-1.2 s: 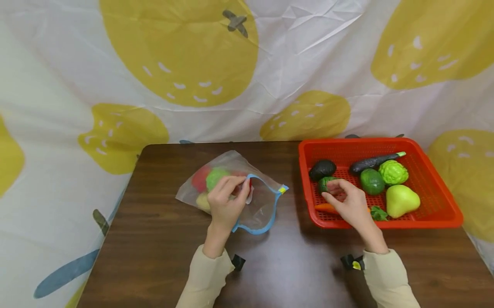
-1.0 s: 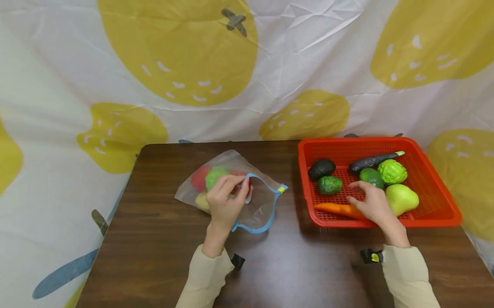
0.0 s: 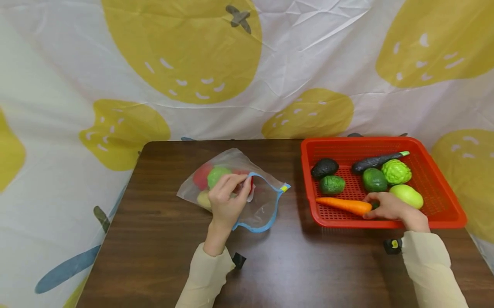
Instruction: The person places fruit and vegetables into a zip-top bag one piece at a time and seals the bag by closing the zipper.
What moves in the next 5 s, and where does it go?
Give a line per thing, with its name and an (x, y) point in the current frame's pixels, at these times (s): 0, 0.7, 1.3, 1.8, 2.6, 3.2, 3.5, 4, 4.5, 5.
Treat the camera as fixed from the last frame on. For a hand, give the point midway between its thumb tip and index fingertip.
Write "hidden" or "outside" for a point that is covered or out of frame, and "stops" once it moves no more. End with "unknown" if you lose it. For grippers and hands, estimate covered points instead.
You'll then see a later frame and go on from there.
orange carrot: (351, 206) (356, 191) (330, 195) (262, 199) (238, 168) (235, 162) stops
right hand: (351, 207) (353, 191) (327, 197) (259, 196) (249, 188) (244, 195) (270, 200) (328, 160) (325, 171) (319, 174)

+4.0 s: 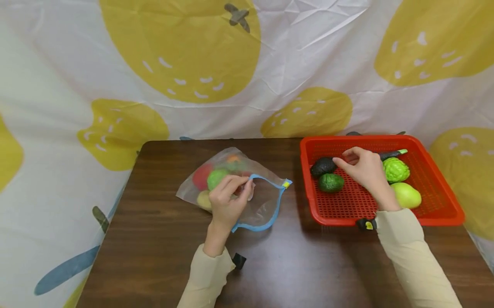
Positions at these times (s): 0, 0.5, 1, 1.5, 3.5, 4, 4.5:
small wrinkled dark green vegetable: (330, 183) (330, 183) (330, 183) (332, 186) (234, 169) (232, 166) (228, 161)
right hand: (327, 159) (324, 170) (318, 173) (320, 179) (240, 189) unknown

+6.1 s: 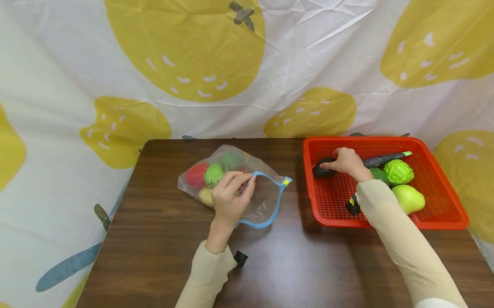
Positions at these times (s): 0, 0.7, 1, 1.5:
black avocado: (325, 168) (325, 167) (328, 168) (338, 160)

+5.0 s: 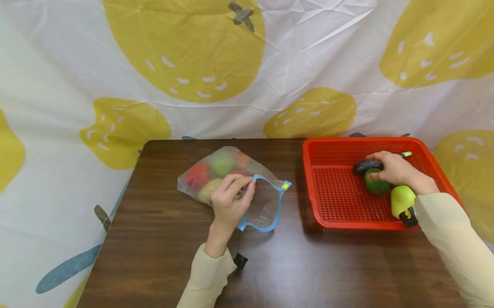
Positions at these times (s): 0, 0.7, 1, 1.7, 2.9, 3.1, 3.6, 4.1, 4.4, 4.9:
round green lime: (377, 181) (375, 181) (374, 182) (358, 164) (255, 201) (253, 200) (255, 195) (257, 190) stops
right hand: (354, 167) (357, 177) (357, 178) (344, 162) (250, 195) (252, 193) (251, 188) (256, 212) (295, 203) (377, 186)

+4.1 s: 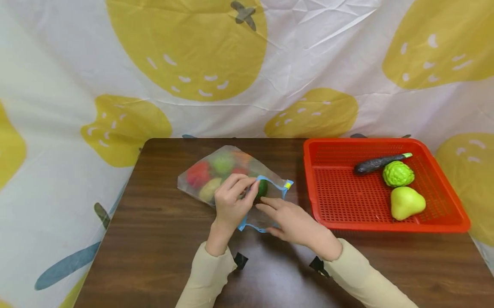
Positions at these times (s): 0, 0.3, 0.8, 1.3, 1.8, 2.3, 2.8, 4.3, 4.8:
yellow-green pear: (407, 203) (407, 203) (407, 203) (400, 200) (399, 198) (397, 201) (395, 192) (267, 202) (257, 204)
right hand: (257, 212) (296, 203) (378, 187) (385, 197) (385, 197) (387, 195) (382, 189) (262, 198) (248, 196)

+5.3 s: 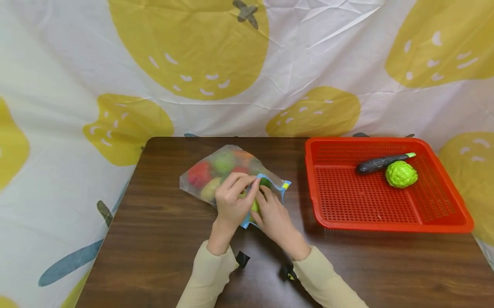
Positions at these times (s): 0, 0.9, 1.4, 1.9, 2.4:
right hand: (248, 196) (362, 146) (382, 151) (380, 169) (384, 170)

